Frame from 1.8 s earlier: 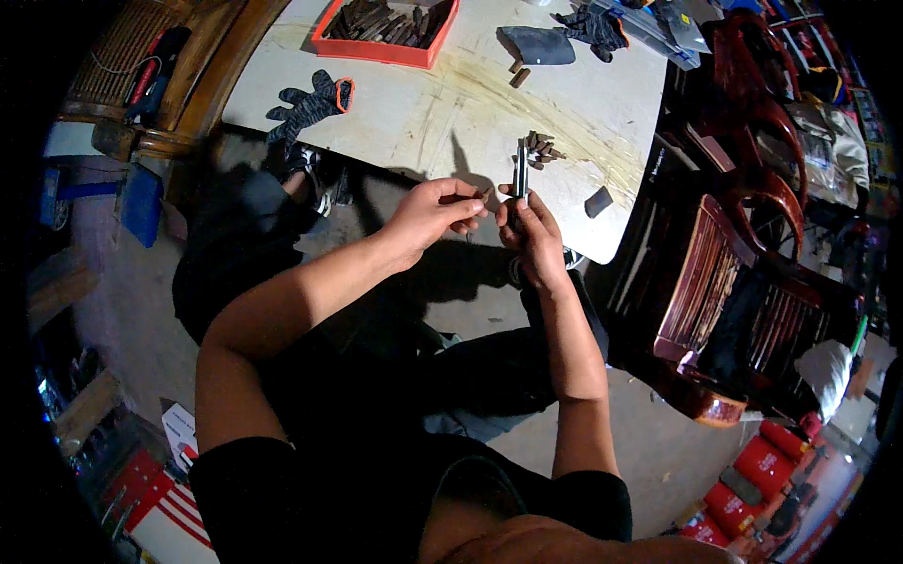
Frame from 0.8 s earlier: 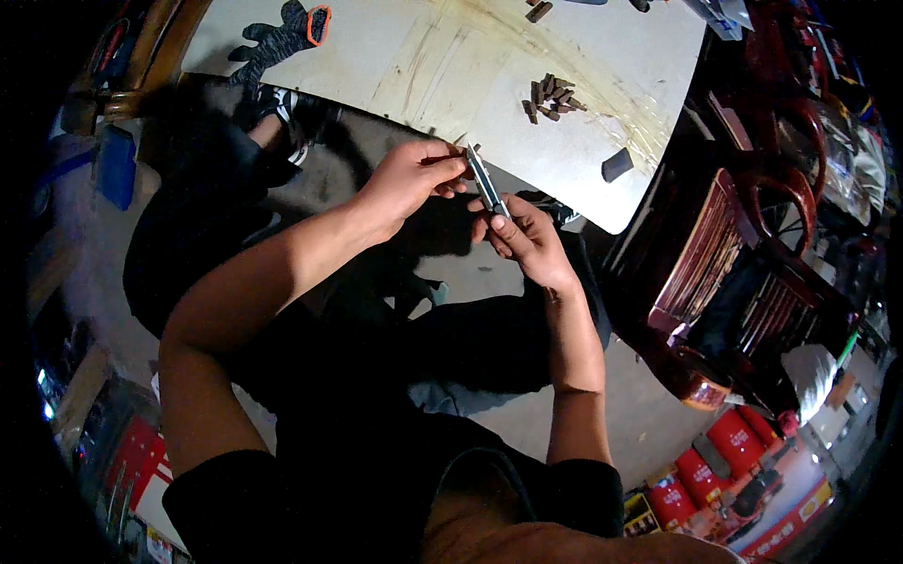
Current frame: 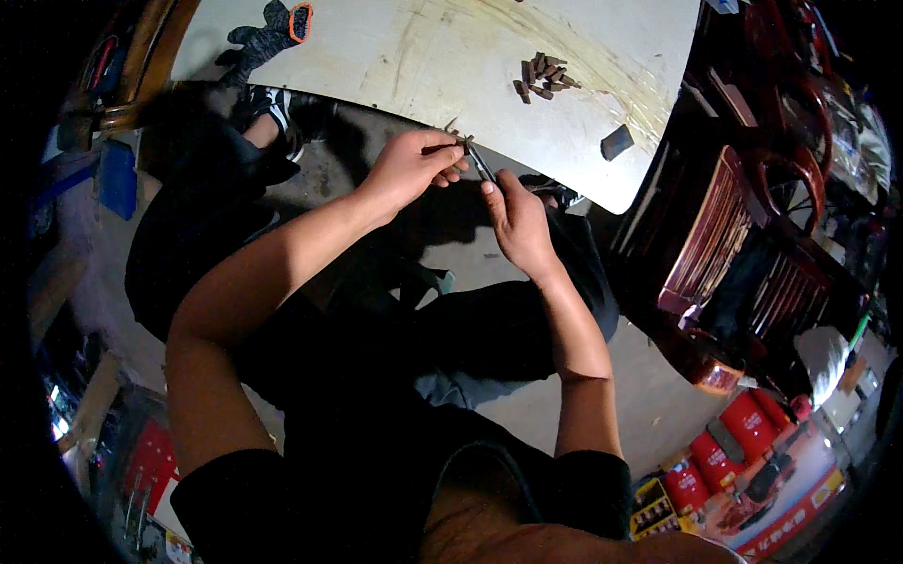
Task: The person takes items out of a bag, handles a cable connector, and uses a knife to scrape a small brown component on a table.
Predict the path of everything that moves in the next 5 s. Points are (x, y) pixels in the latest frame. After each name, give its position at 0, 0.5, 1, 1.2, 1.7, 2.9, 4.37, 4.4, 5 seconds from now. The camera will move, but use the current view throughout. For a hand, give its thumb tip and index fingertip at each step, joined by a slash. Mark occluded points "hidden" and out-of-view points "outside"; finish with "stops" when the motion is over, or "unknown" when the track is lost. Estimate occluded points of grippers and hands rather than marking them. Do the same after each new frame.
knife with dark handle: (484, 169) (485, 163) (525, 137) (531, 135) (619, 141) (483, 230) (468, 244) (471, 245) (455, 244)
small brown tapered component: (466, 141) (468, 134) (500, 83) (514, 79) hidden (503, 81) stops
left hand: (458, 150)/(465, 151) (465, 139)/(468, 146) (484, 86)/(490, 72) (506, 80)/(516, 59) (555, 92)/(550, 75) (190, 563)/(209, 540) outside outside outside
right hand: (483, 186)/(494, 189) (487, 180)/(502, 194) (524, 155)/(521, 172) (528, 154)/(525, 169) (610, 151)/(599, 156) (458, 224)/(452, 232) (446, 240)/(445, 245) (448, 239)/(447, 244) (428, 243)/(429, 248)

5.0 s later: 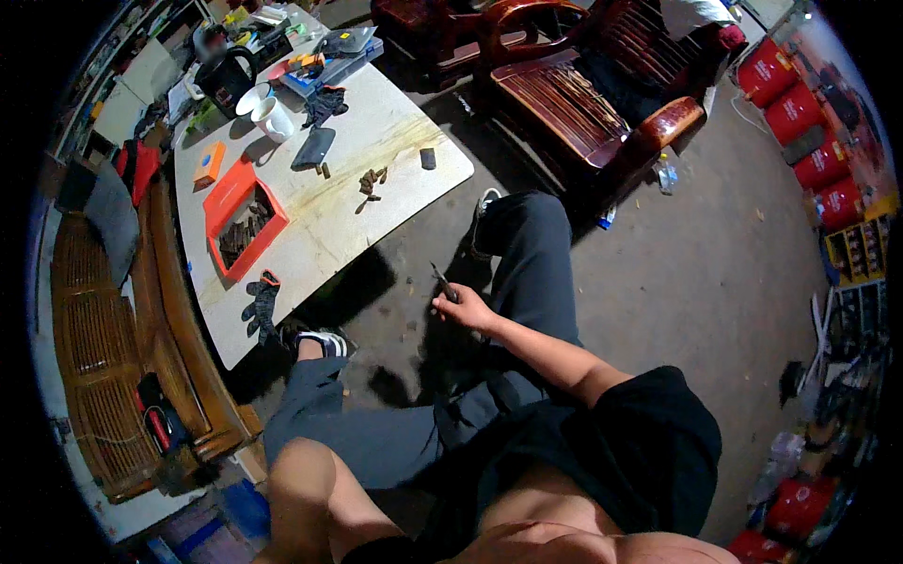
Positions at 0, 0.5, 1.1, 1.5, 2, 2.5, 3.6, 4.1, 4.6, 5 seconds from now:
knife with dark handle: (446, 286) (457, 287) (399, 242) (390, 235) (407, 248) (399, 251) stops
left hand: (354, 496)/(350, 482) (370, 484)/(361, 471) (393, 279)/(377, 259) (392, 261)/(397, 269) (381, 250)/(389, 259) (387, 251)/(390, 262) (386, 253)/(377, 263) stops
right hand: (433, 301)/(440, 305) (444, 300)/(449, 303) (391, 261)/(397, 260) (383, 250)/(390, 250) (415, 248)/(422, 257) (404, 250)/(413, 260) stops

